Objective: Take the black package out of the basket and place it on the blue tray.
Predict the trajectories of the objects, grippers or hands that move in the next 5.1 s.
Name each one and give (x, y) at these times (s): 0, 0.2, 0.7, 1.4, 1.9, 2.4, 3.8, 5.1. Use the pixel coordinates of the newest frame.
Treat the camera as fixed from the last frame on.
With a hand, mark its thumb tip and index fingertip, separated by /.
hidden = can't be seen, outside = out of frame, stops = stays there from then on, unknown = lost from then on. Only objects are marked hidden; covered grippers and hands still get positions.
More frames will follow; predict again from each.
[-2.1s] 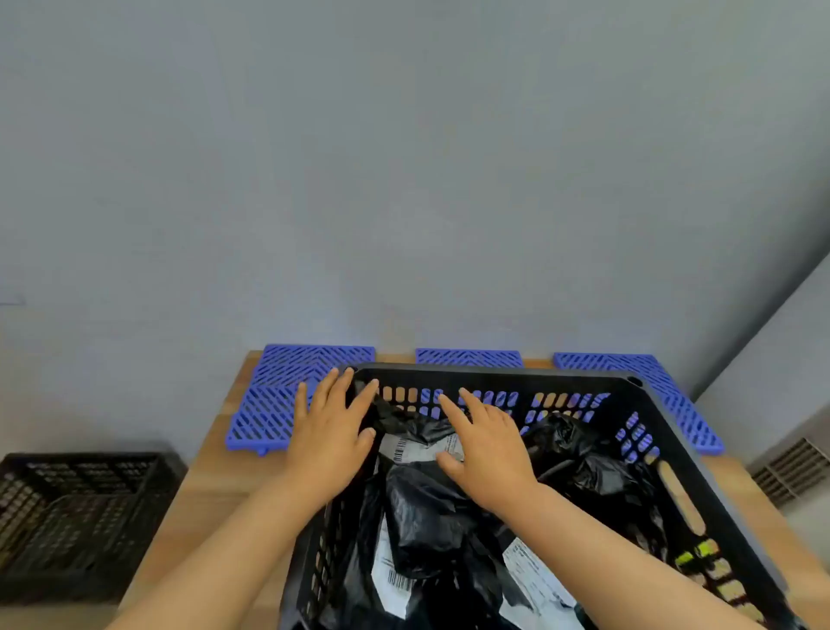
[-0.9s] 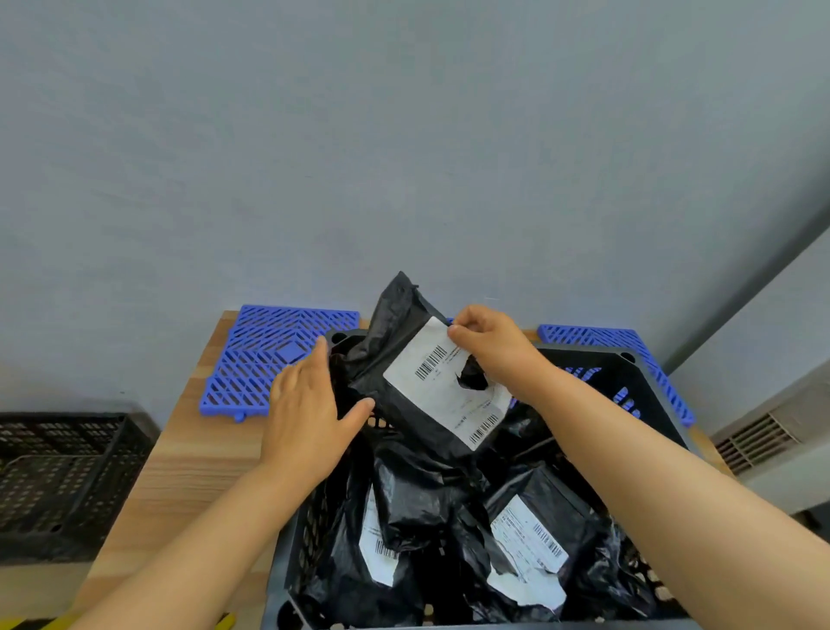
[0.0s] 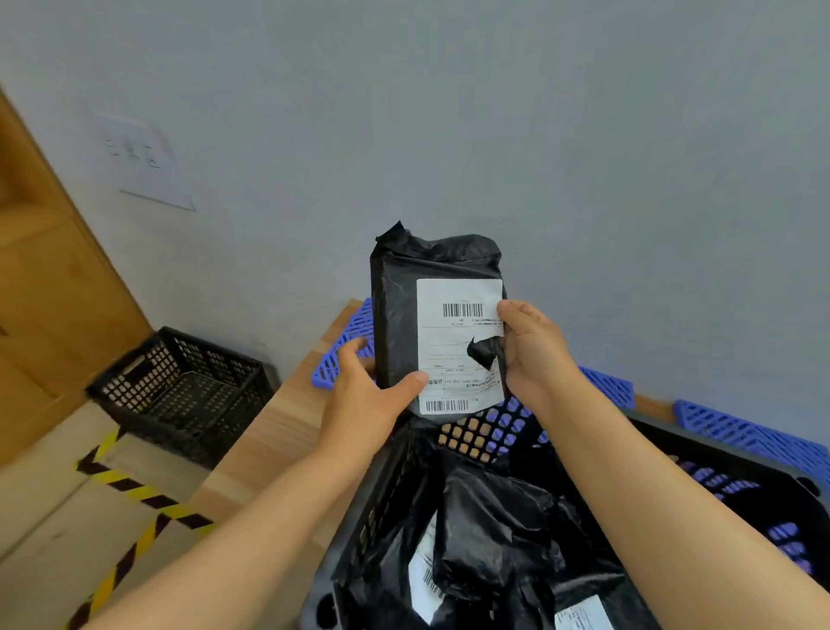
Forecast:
black package with torn white label: (438, 327) (397, 309) (331, 301) (369, 326) stops
crumpled plain black package: (497, 533) (497, 533) hidden hidden hidden hidden (550, 483) (507, 413)
left hand: (422, 373)/(368, 335) (367, 345)/(336, 323) (291, 307)/(285, 298) (334, 327)/(336, 326) (349, 361)/(359, 333) (372, 338)/(389, 314) (452, 392)/(482, 349) (492, 360)/(483, 355)
right hand: (496, 308)/(494, 314) (444, 292)/(439, 298) (342, 310)/(365, 292) (392, 321)/(406, 318) (392, 316)/(403, 315) (412, 296)/(409, 292) (577, 448)/(580, 465) (575, 480)/(555, 411)

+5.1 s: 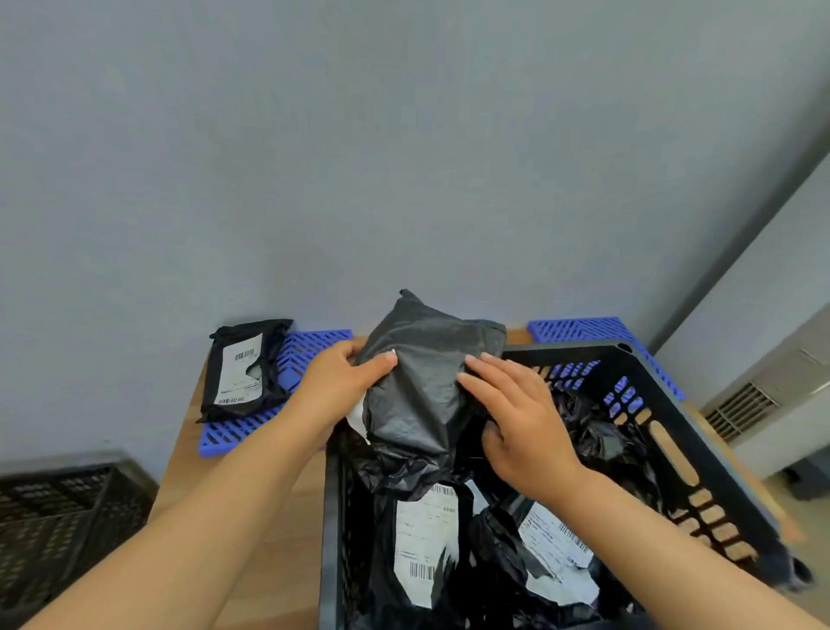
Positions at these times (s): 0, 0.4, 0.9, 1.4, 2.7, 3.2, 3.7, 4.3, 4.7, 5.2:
crumpled plain black package: (421, 390) (447, 412) (493, 284) (441, 312) (426, 348) (433, 339) stops
black package with scraped white label: (421, 548) (421, 548) (421, 548) (421, 548) (421, 548) (421, 548) (421, 548) (430, 531) (452, 477) (488, 410)
left hand: (397, 350)/(385, 349) (366, 332)/(387, 356) (393, 328)/(381, 311) (401, 364)/(386, 346) (392, 380)/(389, 342) (400, 378)/(391, 335) (411, 454)/(405, 399) (417, 458)/(396, 397) (451, 473)/(420, 387) (487, 409)/(479, 388)
right hand: (496, 418)/(463, 371) (479, 390)/(470, 370) (517, 293)/(519, 276) (461, 306)/(465, 306) (438, 320)/(437, 323) (437, 454)/(420, 433) (417, 521)/(414, 448) (431, 497)/(436, 473) (461, 441)/(470, 419) (533, 373)/(540, 337)

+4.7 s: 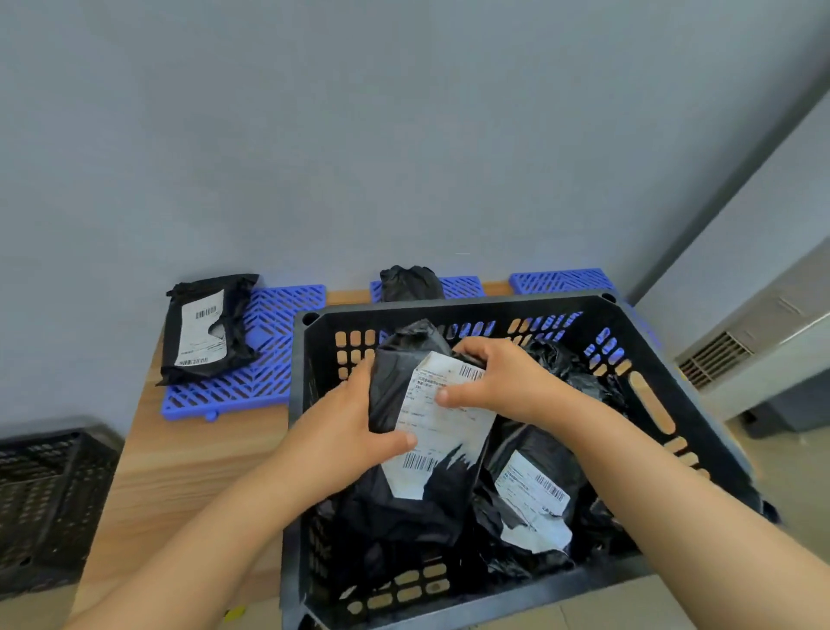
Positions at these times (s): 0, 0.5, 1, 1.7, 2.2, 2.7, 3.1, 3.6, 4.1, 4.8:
black package with scraped white label: (425, 435) (452, 368) (540, 280) (602, 265) (574, 287) (539, 308) (539, 311) (562, 301) stops
left hand: (422, 433)/(389, 342) (462, 365)/(454, 342) (595, 277)/(577, 262) (622, 258)/(605, 252) (626, 289)/(613, 278) (622, 289)/(616, 287) (632, 286)/(621, 287) (632, 299)/(611, 269) (571, 342)/(546, 315) (507, 363)/(473, 350)
right hand: (434, 399)/(444, 375) (512, 324)/(521, 285) (647, 290)/(648, 264) (685, 279)/(686, 264) (639, 288)/(636, 283) (596, 305)/(595, 299) (605, 309)/(607, 305) (620, 290)/(612, 267) (606, 316)/(584, 290) (559, 362)/(539, 332)

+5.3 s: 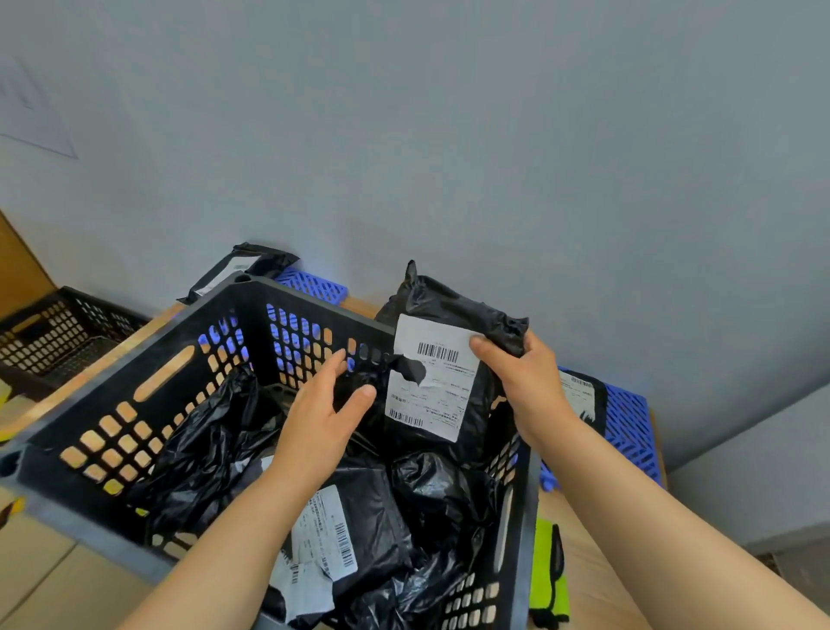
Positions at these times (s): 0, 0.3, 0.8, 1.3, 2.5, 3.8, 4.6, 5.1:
black package with punctured white label: (444, 370) (431, 379) (424, 406) (416, 387) (243, 260) (275, 293) (265, 285) (265, 285)
left hand: (372, 381)/(344, 341) (393, 399)/(357, 339) (404, 420)/(380, 375) (383, 427)/(373, 398) (220, 266)/(215, 264) (240, 312)/(256, 288) (223, 264)/(243, 252) (220, 330)/(260, 315)
right hand: (469, 340)/(478, 326) (463, 339)/(470, 324) (461, 355)/(466, 347) (455, 338)/(455, 335) (284, 267)/(293, 286) (291, 269)/(291, 291) (281, 291)/(273, 288) (318, 452)/(295, 446)

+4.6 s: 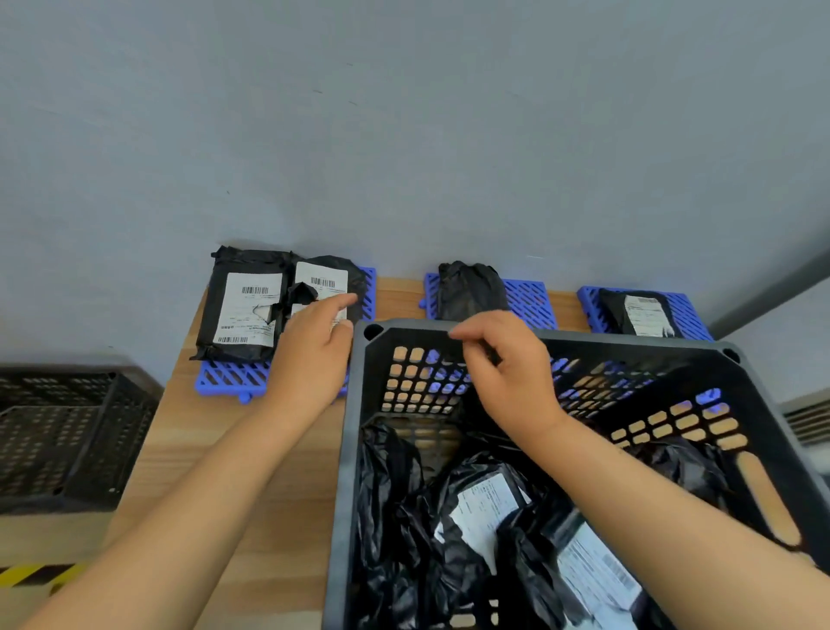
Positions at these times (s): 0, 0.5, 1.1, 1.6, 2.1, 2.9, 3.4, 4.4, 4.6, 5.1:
ripped black package with split label: (584, 572) (584, 572) (534, 532) (529, 487) (515, 434) (247, 273) (254, 292) (244, 300) stops
left hand: (342, 315)/(352, 287) (503, 441)/(503, 390) (546, 492)/(524, 438) (539, 523)/(501, 434) (489, 418)/(462, 374) (208, 307)/(192, 290) (215, 314)/(217, 302) (265, 340)/(246, 296) (325, 374)/(319, 325) (402, 410)/(403, 372)
right hand: (469, 336)/(451, 334) (565, 497)/(527, 497) (569, 475)/(580, 483) (596, 434)/(616, 460) (578, 377)/(580, 401) (342, 257)/(342, 245) (354, 285)/(356, 304) (368, 306)/(345, 286) (399, 340)/(375, 322) (509, 471)/(489, 460)

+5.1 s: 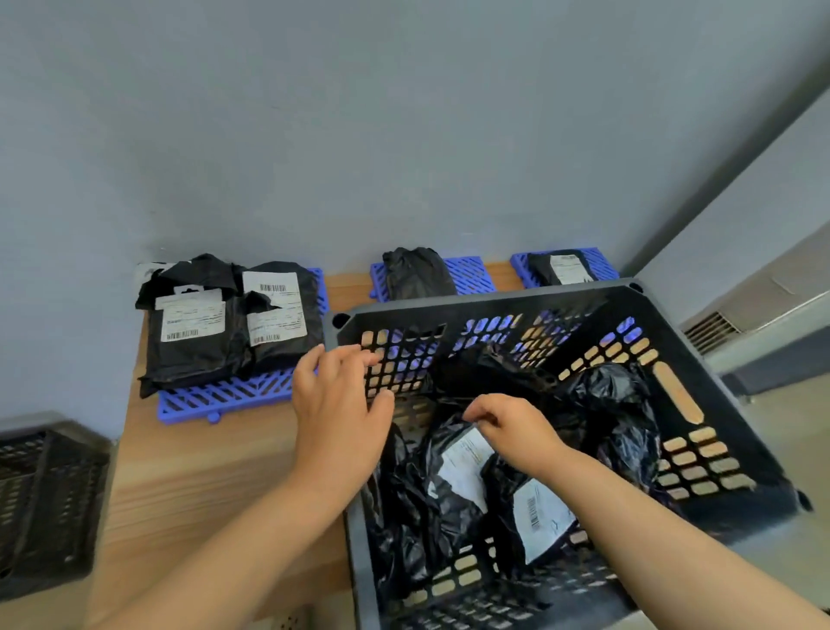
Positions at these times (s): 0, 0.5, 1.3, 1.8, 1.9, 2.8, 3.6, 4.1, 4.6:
wrinkled black package with ragged label: (454, 478) (454, 498) (484, 419) (492, 414) (493, 410) (508, 350) (714, 225) (691, 248) (668, 263)
left hand: (382, 383)/(375, 350) (366, 386)/(370, 358) (468, 418)/(414, 340) (427, 338)/(424, 361) (427, 327)/(420, 358) (410, 247)/(416, 253) (677, 228)/(674, 229) (654, 247)/(642, 233) (636, 247)/(623, 241)
right hand: (481, 420)/(462, 415) (450, 488)/(422, 428) (483, 375)/(502, 392) (520, 378)/(531, 402) (521, 376)/(532, 402) (547, 402)/(549, 381) (683, 268)/(665, 266) (689, 300)/(682, 293) (676, 299)/(665, 298)

